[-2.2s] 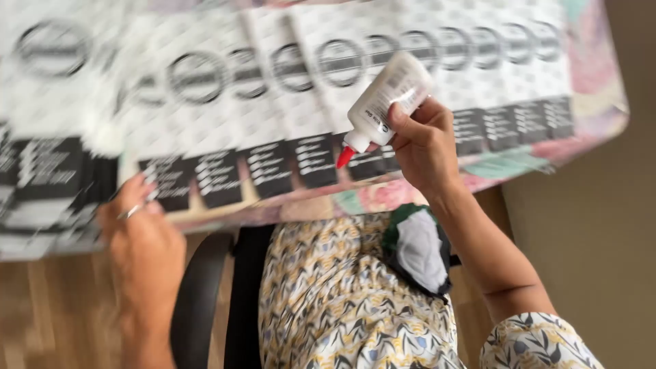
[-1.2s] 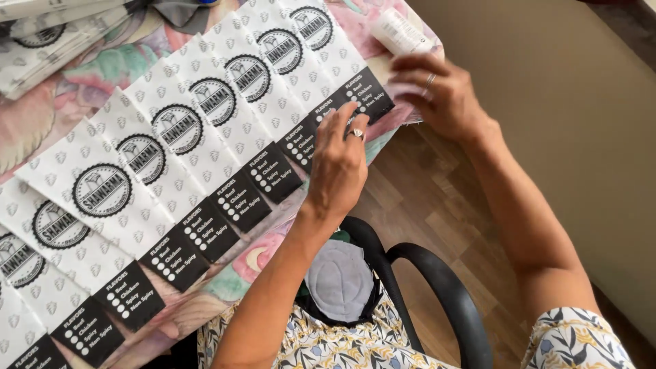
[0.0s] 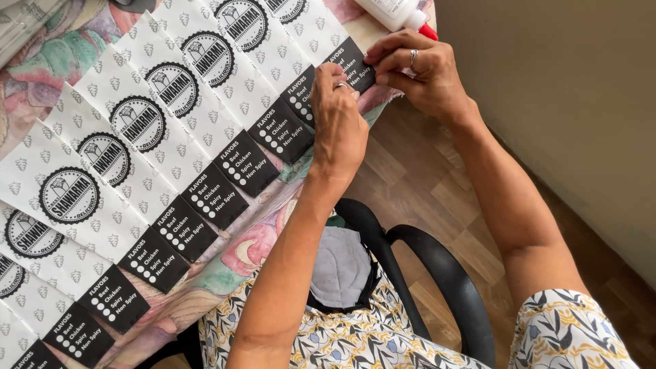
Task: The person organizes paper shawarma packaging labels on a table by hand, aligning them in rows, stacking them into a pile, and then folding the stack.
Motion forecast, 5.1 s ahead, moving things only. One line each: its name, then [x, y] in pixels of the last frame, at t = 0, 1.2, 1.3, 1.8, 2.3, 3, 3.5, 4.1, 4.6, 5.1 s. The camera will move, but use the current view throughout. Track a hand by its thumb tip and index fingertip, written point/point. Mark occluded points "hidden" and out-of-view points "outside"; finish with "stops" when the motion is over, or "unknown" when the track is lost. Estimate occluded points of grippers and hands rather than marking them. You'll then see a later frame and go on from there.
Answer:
white and black shawarma wrapper: [310, 16] [313, 27] [312, 28] [310, 28] [305, 23] [281, 62] stops
white and black shawarma wrapper: [260, 43] [260, 43] [260, 43] [260, 43] [260, 43] [259, 47] [271, 49] stops
left hand: [349, 96]/[354, 95] [361, 91]/[349, 83] [358, 92]/[350, 81] [371, 86]/[352, 81] [357, 94]/[353, 82] [327, 138]/[318, 119] [336, 131]/[332, 129] [316, 127]/[319, 118] [321, 126]/[317, 116] [325, 126]/[318, 117]
right hand: [372, 75]/[379, 77] [373, 70]/[381, 62] [376, 67]/[381, 58] [368, 71]/[380, 60] [356, 76]/[372, 59] [334, 122]/[325, 110] [345, 112]/[348, 111] [345, 109]/[355, 113] [337, 96]/[343, 97] [318, 112]/[336, 92]

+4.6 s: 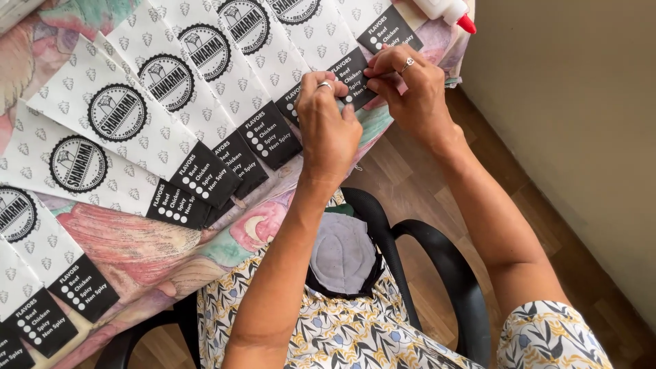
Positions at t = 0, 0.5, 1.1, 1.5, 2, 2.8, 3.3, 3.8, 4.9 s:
white and black shawarma wrapper: [260, 46] [260, 46] [260, 46] [260, 46] [269, 46] stops
left hand: [349, 106]/[347, 95] [353, 106]/[348, 95] [344, 109]/[349, 95] [336, 130]/[338, 118] [327, 139]/[321, 126] [318, 129]/[319, 138] [321, 135]/[311, 125] [322, 132]/[312, 123] [317, 135]/[316, 120]
right hand: [371, 75]/[378, 75] [350, 89]/[372, 70] [378, 77]/[374, 75] [357, 80]/[347, 77] [334, 125]/[329, 111] [339, 112]/[346, 116] [335, 108]/[343, 104] [346, 106]/[340, 103] [342, 105]/[342, 103]

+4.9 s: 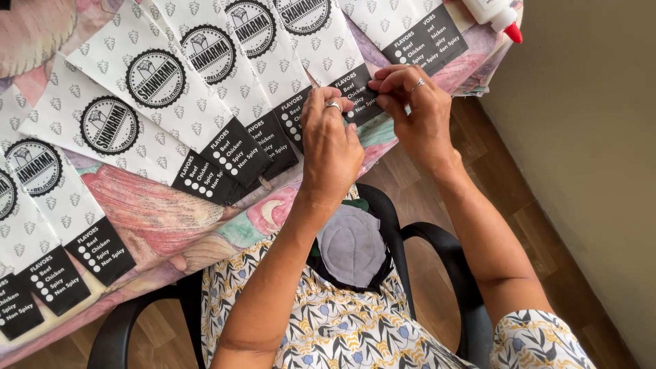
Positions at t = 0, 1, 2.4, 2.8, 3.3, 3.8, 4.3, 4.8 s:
white and black shawarma wrapper: [319, 31] [315, 33] [335, 22] stops
white and black shawarma wrapper: [262, 52] [262, 52] [281, 51] [282, 51] [281, 52] [281, 48] [283, 49] [302, 31]
left hand: [351, 124]/[353, 109] [356, 125]/[361, 114] [323, 141]/[320, 148] [326, 142]/[315, 142] [335, 136]/[315, 133] [321, 145]/[312, 137] [322, 140]/[316, 138] [308, 160]/[309, 152]
right hand: [382, 97]/[385, 94] [389, 88]/[375, 92] [341, 129]/[348, 132] [334, 124]/[348, 117] [335, 121]/[346, 114] [321, 131]/[343, 106] [345, 116]/[348, 111] [348, 110]/[342, 100]

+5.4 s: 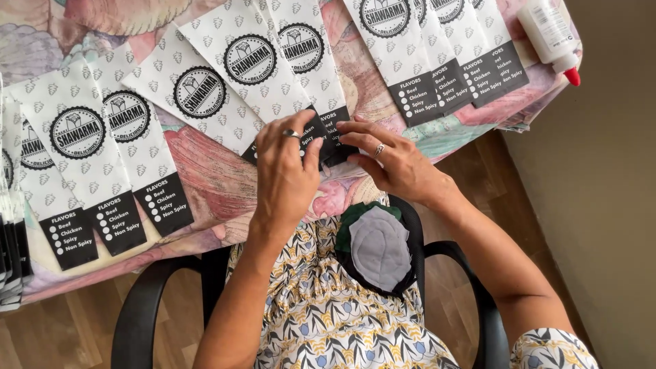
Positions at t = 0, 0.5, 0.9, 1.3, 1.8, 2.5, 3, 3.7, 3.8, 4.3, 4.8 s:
white and black shawarma wrapper: [311, 72] [324, 74] [337, 69] stops
left hand: [318, 138]/[311, 111] [367, 170]/[370, 149] [369, 164]/[365, 158] [368, 160]/[364, 159] [360, 155]/[359, 160] [357, 156]/[358, 153] [363, 156]/[356, 150] [365, 151]/[352, 149] [359, 153]/[353, 149] [373, 153]/[360, 153] [361, 158]/[359, 145]
right hand: [348, 156]/[339, 140] [375, 158]/[370, 138] [383, 154]/[382, 146] [389, 151]/[384, 149] [380, 144]/[388, 148] [373, 137]/[382, 133] [384, 131]/[386, 131] stops

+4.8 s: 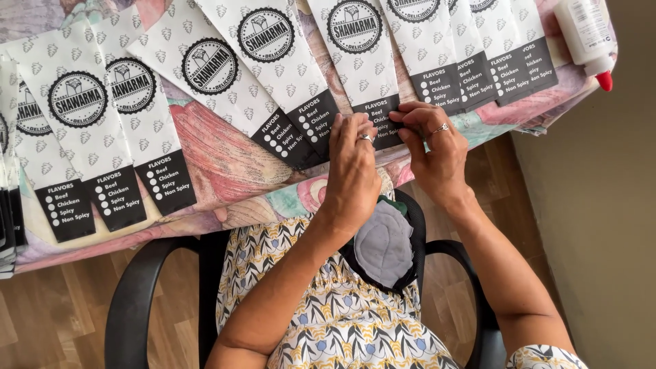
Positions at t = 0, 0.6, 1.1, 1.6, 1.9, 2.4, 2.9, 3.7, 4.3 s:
white and black shawarma wrapper: [362, 50] [384, 36] stops
white and black shawarma wrapper: [280, 57] [280, 57] [326, 48] [332, 48] [334, 53] stops
white and black shawarma wrapper: [229, 85] [229, 85] [207, 89] [197, 93] stops
left hand: [375, 150]/[375, 136] [271, 137]/[266, 116] [242, 148]/[227, 113] [347, 161]/[358, 141] [357, 162]/[357, 150] [361, 155]/[357, 154] [356, 149]/[350, 147] [356, 150]/[351, 143] [369, 150]/[356, 144]
right hand: [400, 127]/[405, 124] [404, 117]/[387, 98] [372, 143]/[353, 123] [376, 145]/[366, 130] [379, 152]/[375, 141] [379, 146]/[380, 146] [378, 139]/[388, 138] [378, 134]/[380, 129] [374, 134]/[383, 131]

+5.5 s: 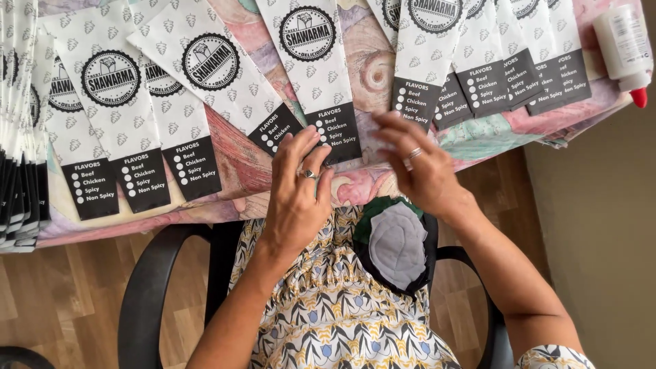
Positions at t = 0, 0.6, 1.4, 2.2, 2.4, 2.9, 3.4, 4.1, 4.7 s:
white and black shawarma wrapper: [315, 60] [328, 62] [330, 62] [330, 61] [330, 62] [324, 62] [335, 51] stops
white and black shawarma wrapper: [229, 80] [229, 80] [229, 80] [229, 80] [229, 80] [229, 80] [236, 77] [276, 73] [277, 74]
left hand: [329, 169]/[329, 153] [343, 171]/[342, 168] [341, 163]/[334, 158] [344, 157]/[339, 147] [365, 153]/[345, 144] [338, 175]/[342, 164] [304, 178]/[288, 155] [295, 180]/[296, 175] [295, 171]/[289, 175]
right hand: [377, 145]/[369, 132] [371, 157]/[368, 157] [369, 141]/[373, 141] [369, 140]/[372, 140] [371, 137]/[368, 140] [374, 140]/[357, 132] [305, 171]/[297, 156] [317, 168]/[314, 170] [318, 158]/[327, 163]

